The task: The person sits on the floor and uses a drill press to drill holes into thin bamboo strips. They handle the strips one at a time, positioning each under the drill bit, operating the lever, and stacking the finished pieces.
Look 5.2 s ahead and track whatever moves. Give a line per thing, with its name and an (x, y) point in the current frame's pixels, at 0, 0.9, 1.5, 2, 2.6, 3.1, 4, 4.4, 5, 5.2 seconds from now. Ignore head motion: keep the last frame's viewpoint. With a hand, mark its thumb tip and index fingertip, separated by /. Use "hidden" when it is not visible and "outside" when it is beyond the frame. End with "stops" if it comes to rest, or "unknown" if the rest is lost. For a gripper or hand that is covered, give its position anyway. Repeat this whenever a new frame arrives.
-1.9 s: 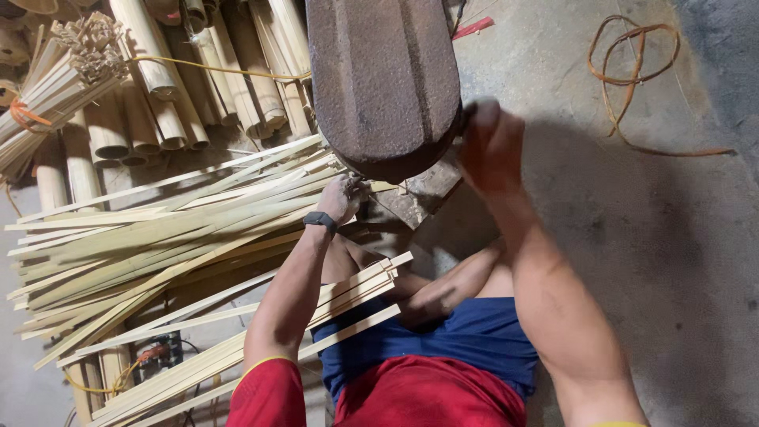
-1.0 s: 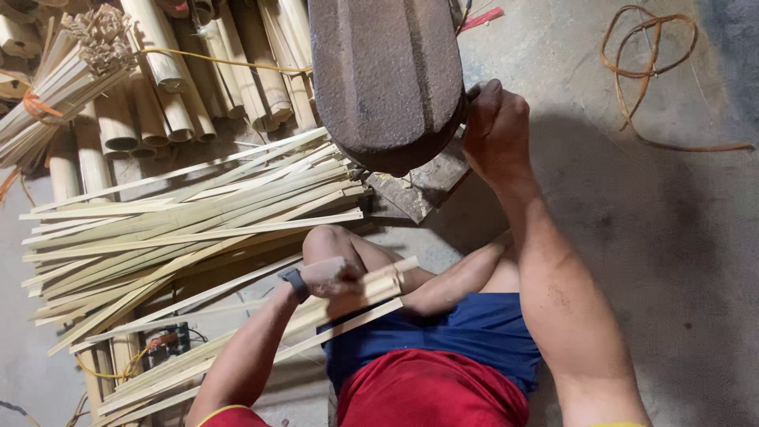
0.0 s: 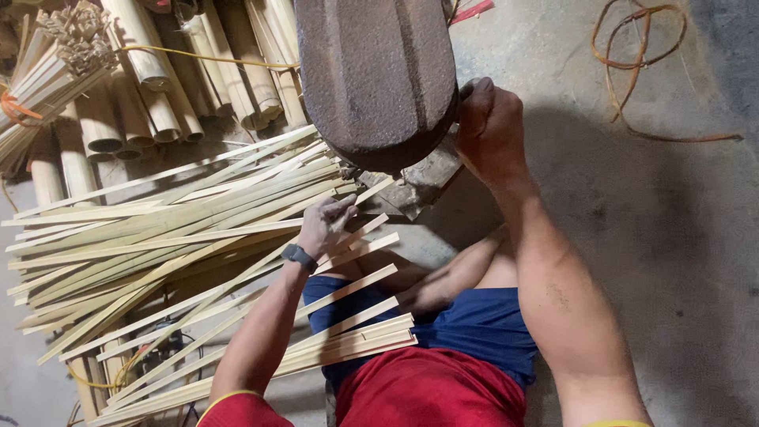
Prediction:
drill press lever handle: (467, 93) (468, 96) (462, 80) (476, 106) (467, 131) (464, 143) (468, 74) (467, 76) (461, 86) (461, 85)
thin bamboo strip: (243, 279) (205, 229) (202, 230) (208, 228) (205, 230) (204, 226) hidden hidden hidden hidden
thin bamboo strip: (243, 311) (243, 311) (243, 311) (243, 311) (243, 311) (243, 311) (241, 299) (206, 234) (204, 228) (204, 228)
left hand: (354, 212)/(353, 198) (347, 197)/(346, 190) (350, 195)/(343, 191) (355, 191)/(350, 188) (362, 189)/(357, 185) (363, 188)/(362, 179) (345, 230)/(348, 221) (362, 199)/(359, 195) (358, 186)/(357, 178) (360, 185)/(359, 178)
right hand: (481, 79)/(465, 123) (478, 84)/(463, 121) (452, 83)/(461, 93) (487, 95)/(472, 130) (481, 125)/(465, 146) (482, 141)/(473, 163) (481, 49)/(469, 106) (480, 55)/(471, 106) (475, 65)/(462, 118) (471, 71)/(463, 113)

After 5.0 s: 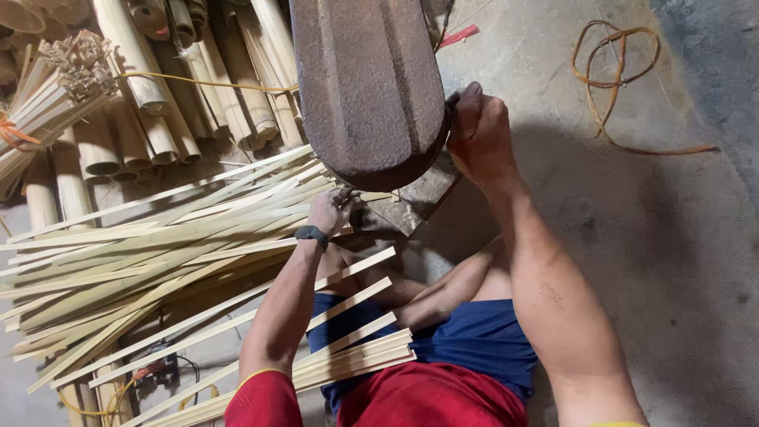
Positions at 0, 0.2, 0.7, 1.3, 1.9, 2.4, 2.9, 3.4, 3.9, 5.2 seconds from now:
drill press lever handle: (454, 103) (453, 102) (459, 133) (457, 156) (452, 100) (459, 108) (452, 112) (452, 93) (460, 141) (460, 113)
thin bamboo strip: (243, 318) (243, 318) (243, 318) (243, 318) (243, 318) (242, 314) (205, 250) stops
left hand: (355, 200)/(355, 192) (357, 199)/(356, 192) (360, 196)/(357, 189) (357, 197)/(357, 189) (347, 208)/(347, 202) (358, 259)/(361, 251) (353, 207)/(354, 203) stops
right hand: (466, 84)/(456, 133) (463, 90)/(457, 129) (473, 123)/(455, 151) (465, 151)/(458, 168) (463, 82)/(455, 131) (473, 91)/(457, 130) (459, 103)/(453, 132) (462, 74)/(455, 125) (473, 131)/(467, 160) (474, 97)/(461, 132)

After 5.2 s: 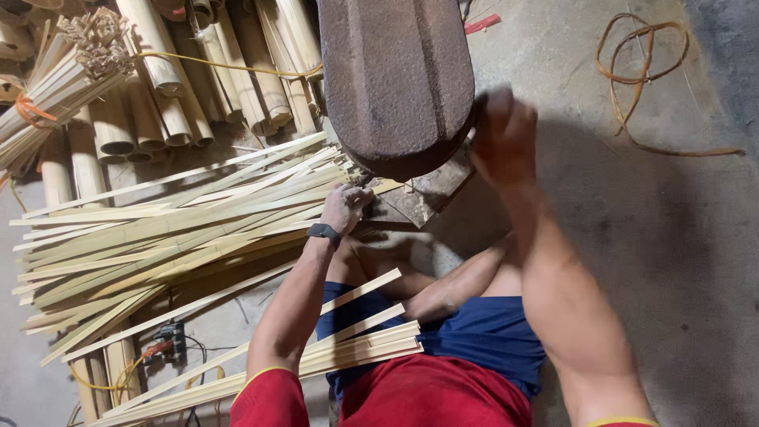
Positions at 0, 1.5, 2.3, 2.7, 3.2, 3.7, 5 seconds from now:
drill press lever handle: (482, 106) (481, 87) (485, 125) (480, 144) (483, 77) (482, 82) (476, 92)
thin bamboo strip: (254, 344) (215, 231) (216, 226) (216, 225) (219, 229) hidden hidden
bunch of thin bamboo strips: (263, 375) (263, 375) (263, 375) (263, 375) (263, 375) (260, 373) (252, 341)
left hand: (365, 199)/(371, 196) (373, 190)/(368, 183) (370, 187)/(375, 184) (373, 186)/(374, 179) (372, 189)/(371, 181) (373, 321)/(378, 291) (362, 221)/(361, 210)
right hand: (498, 90)/(481, 126) (495, 65)/(479, 117) (500, 117)/(482, 148) (491, 145)/(487, 168) (505, 61)/(483, 112) (498, 60)/(479, 114) (490, 77)/(479, 122)

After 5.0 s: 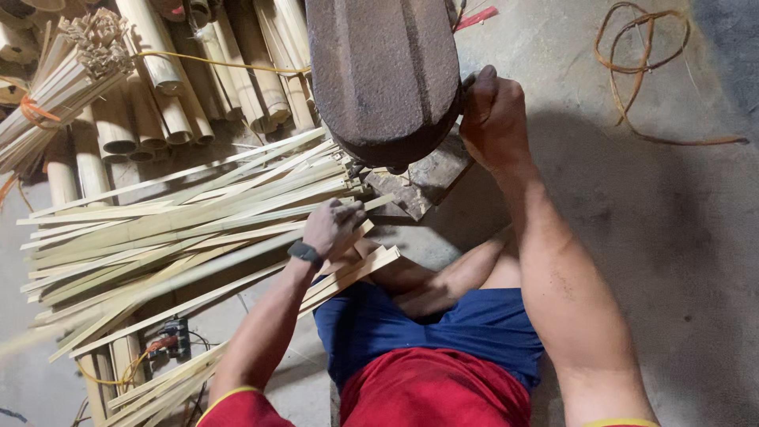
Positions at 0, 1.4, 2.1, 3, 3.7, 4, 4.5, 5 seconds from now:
drill press lever handle: (470, 84) (472, 120) (474, 113) (468, 81) (473, 83) (471, 90) (472, 98) (474, 129)
thin bamboo strip: (202, 270) (216, 226) (215, 225) hidden hidden hidden hidden hidden
thin bamboo strip: (243, 326) (243, 326) (243, 326) (245, 288) (213, 225) stops
left hand: (360, 216)/(359, 205) (363, 185)/(363, 179) (363, 187)/(366, 177) (354, 209)/(352, 195) (372, 185)/(368, 180) (370, 187)/(366, 179) (371, 186)/(368, 181) (375, 185)/(372, 181)
right hand: (482, 68)/(473, 114) (486, 110)/(466, 137) (484, 98)/(476, 124) (479, 62)/(463, 109) (485, 67)/(476, 114) (485, 73)/(475, 122) (491, 82)/(469, 124) (492, 125)/(474, 144)

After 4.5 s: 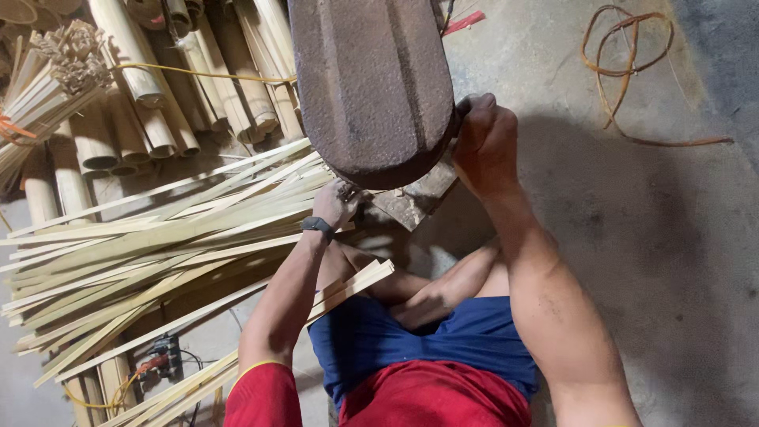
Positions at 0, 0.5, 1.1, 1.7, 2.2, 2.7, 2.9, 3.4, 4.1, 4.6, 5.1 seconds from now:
drill press lever handle: (463, 110) (466, 139) (466, 148) (458, 98) (459, 100) (458, 107) (459, 105) (458, 99) (464, 136) (461, 157) (461, 81)
thin bamboo strip: (202, 248) (201, 247) (200, 245) (187, 263) hidden hidden hidden hidden hidden hidden hidden
thin bamboo strip: hidden hidden hidden (221, 357) (230, 325) (202, 246) (199, 245) (199, 243) (203, 241) (200, 241) (193, 248)
left hand: (363, 196)/(360, 191) (367, 194)/(364, 190) (368, 192)/(363, 188) (315, 231)/(307, 220) (322, 254)/(330, 238) (356, 198)/(357, 192) (358, 196)/(358, 189) (363, 195)/(362, 188) (364, 194)/(364, 189) (363, 193)/(363, 186) (333, 219)/(331, 213)
right hand: (482, 96)/(461, 136) (484, 135)/(466, 154) (477, 142)/(467, 167) (473, 79)/(461, 128) (472, 86)/(459, 126) (472, 93)/(456, 126) (475, 90)/(462, 135) (475, 87)/(465, 129) (478, 129)/(465, 149) (475, 151)/(467, 173) (479, 59)/(461, 116)

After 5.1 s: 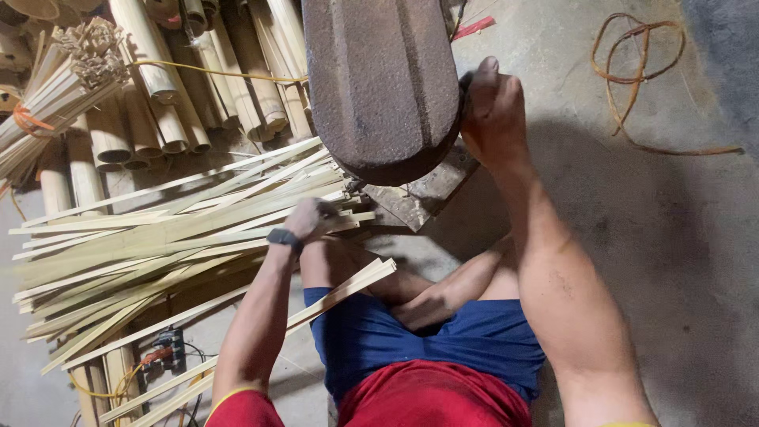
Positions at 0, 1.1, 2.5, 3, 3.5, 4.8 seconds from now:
drill press lever handle: (467, 83) (477, 83) (478, 132) (470, 160) (476, 88) (475, 94)
thin bamboo strip: hidden (245, 309) (207, 238) (209, 237) hidden hidden
thin bamboo strip: hidden (248, 332) (248, 332) (248, 332) (248, 332) (204, 244)
left hand: (338, 219)/(336, 214) (333, 250)/(338, 240) (358, 195)/(359, 188) (359, 193)/(358, 188) (320, 212)/(321, 199) (361, 195)/(363, 188)
right hand: (486, 61)/(467, 117) (493, 68)/(477, 120) (493, 126)/(471, 153) (486, 152)/(472, 179) (494, 71)/(470, 123) (491, 77)/(464, 123)

